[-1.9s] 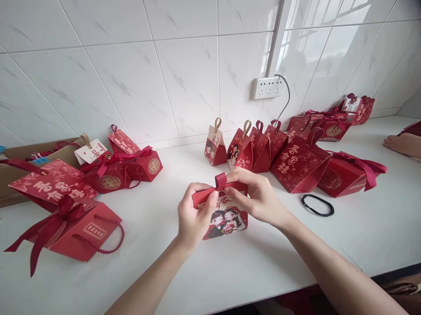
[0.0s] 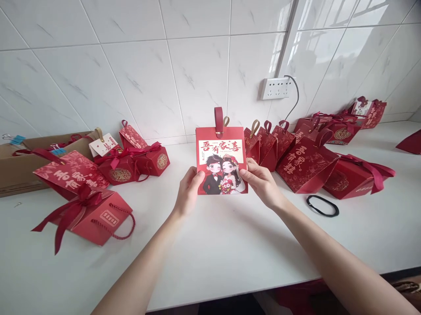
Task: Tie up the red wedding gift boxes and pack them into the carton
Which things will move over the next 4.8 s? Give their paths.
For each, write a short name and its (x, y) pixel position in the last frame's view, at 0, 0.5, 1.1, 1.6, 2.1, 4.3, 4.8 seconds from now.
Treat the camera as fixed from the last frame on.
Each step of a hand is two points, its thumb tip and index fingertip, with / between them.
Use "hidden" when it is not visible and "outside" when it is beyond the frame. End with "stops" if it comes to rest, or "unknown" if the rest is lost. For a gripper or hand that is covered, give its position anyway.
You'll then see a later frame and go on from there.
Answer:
red gift box with cartoon bride and groom: (222, 161) (220, 161) (224, 162) (221, 175) (224, 157) hidden hidden
left hand: (204, 171)/(207, 168) (203, 172)/(207, 170) (196, 173)/(206, 170) (216, 185)/(199, 155) (204, 182)/(193, 152) unknown
right hand: (240, 169)/(237, 179) (238, 170)/(234, 179) (239, 165)/(238, 174) (230, 175)/(221, 186) (235, 169)/(239, 159) unknown

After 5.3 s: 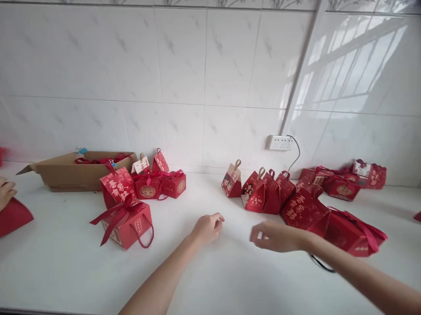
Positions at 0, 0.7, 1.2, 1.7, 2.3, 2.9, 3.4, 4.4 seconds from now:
red ribbon-tied box with gold medallion: (173, 185) (171, 186) (201, 184) (220, 204) (223, 208) (221, 219) (222, 218) (225, 210)
left hand: (219, 224)/(225, 224) (220, 225)/(223, 211) (215, 220)/(218, 209) (199, 195)/(206, 192) (203, 198)/(204, 197) (213, 202)/(210, 195) (211, 200)/(208, 206) (173, 188)/(177, 192)
right hand: (272, 251)/(268, 252) (166, 195)/(180, 173) (209, 180)/(199, 186) (230, 219)/(230, 188) (240, 195)/(237, 189) (233, 205)/(232, 198) (236, 206)/(242, 218) (285, 181)/(289, 187)

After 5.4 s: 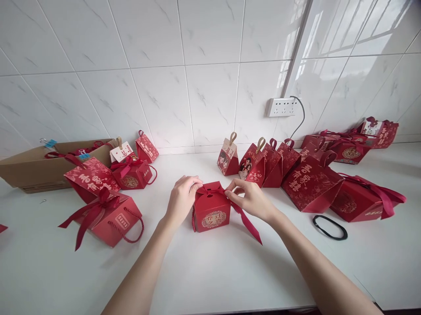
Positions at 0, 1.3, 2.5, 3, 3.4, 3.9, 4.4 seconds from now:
red ribbon-tied box with gold medallion: (211, 207) (214, 214) (224, 220) (225, 219) (227, 218) (227, 221) (227, 221)
left hand: (199, 182)/(201, 187) (203, 201)/(189, 206) (215, 194)/(217, 202) (216, 195)/(217, 200) (219, 192)/(220, 205) (216, 190)/(222, 198) (219, 194)/(222, 209)
right hand: (226, 192)/(229, 197) (237, 197)/(248, 205) (222, 196)/(218, 198) (224, 192)/(221, 196) (225, 193)/(224, 193) (230, 197)/(229, 199) (226, 195)/(228, 200)

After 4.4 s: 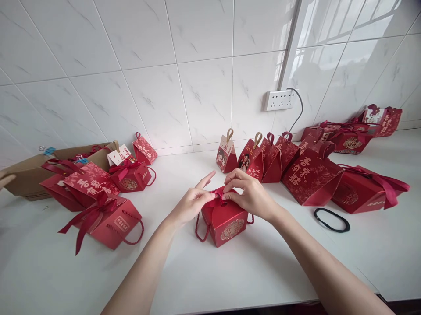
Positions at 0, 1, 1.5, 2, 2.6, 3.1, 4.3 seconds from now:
red ribbon-tied box with gold medallion: (225, 220) (226, 217) (226, 217) (227, 218) (223, 210) (228, 209) (229, 219)
left hand: (216, 192)/(220, 207) (209, 200)/(202, 215) (210, 199)/(204, 216) (208, 203)/(204, 219) (215, 204)/(215, 199) (223, 200)/(215, 199) (225, 203)/(226, 203)
right hand: (223, 193)/(225, 198) (230, 195)/(236, 198) (231, 190)/(238, 206) (234, 189)/(243, 202) (206, 223)/(209, 225) (210, 228)/(208, 238) (229, 189)/(229, 196)

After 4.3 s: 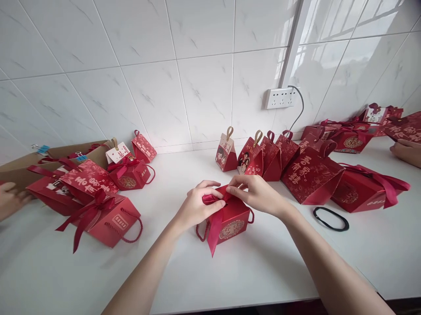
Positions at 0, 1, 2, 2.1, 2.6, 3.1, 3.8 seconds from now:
red ribbon-tied box with gold medallion: (228, 217) (224, 215) (222, 215) (222, 214) (220, 214) (219, 213) (216, 210)
left hand: (224, 202)/(225, 201) (223, 196)/(221, 203) (218, 191)/(214, 190) (210, 187)/(206, 188) (206, 197)/(199, 207) (206, 199)/(197, 206) (209, 197)/(205, 199)
right hand: (229, 188)/(228, 195) (236, 208)/(256, 215) (221, 184)/(232, 195) (222, 183)/(232, 195) (225, 190)/(234, 198) (229, 193)/(239, 197) (239, 234)/(228, 178)

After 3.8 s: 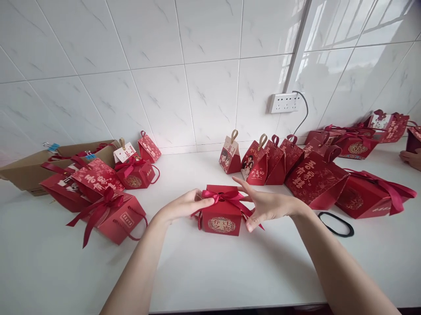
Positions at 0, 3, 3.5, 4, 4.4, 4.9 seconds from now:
red ribbon-tied box with gold medallion: (222, 211) hidden outside hidden hidden hidden
red ribbon-tied box with cream double-happiness panel: (117, 216) (117, 216) (117, 216) (117, 216) (117, 216) (177, 200)
left hand: (215, 198)/(210, 200) (211, 197)/(214, 199) (212, 196)/(215, 196) (184, 186)/(186, 175) (119, 184)/(118, 175) (183, 208)/(167, 189)

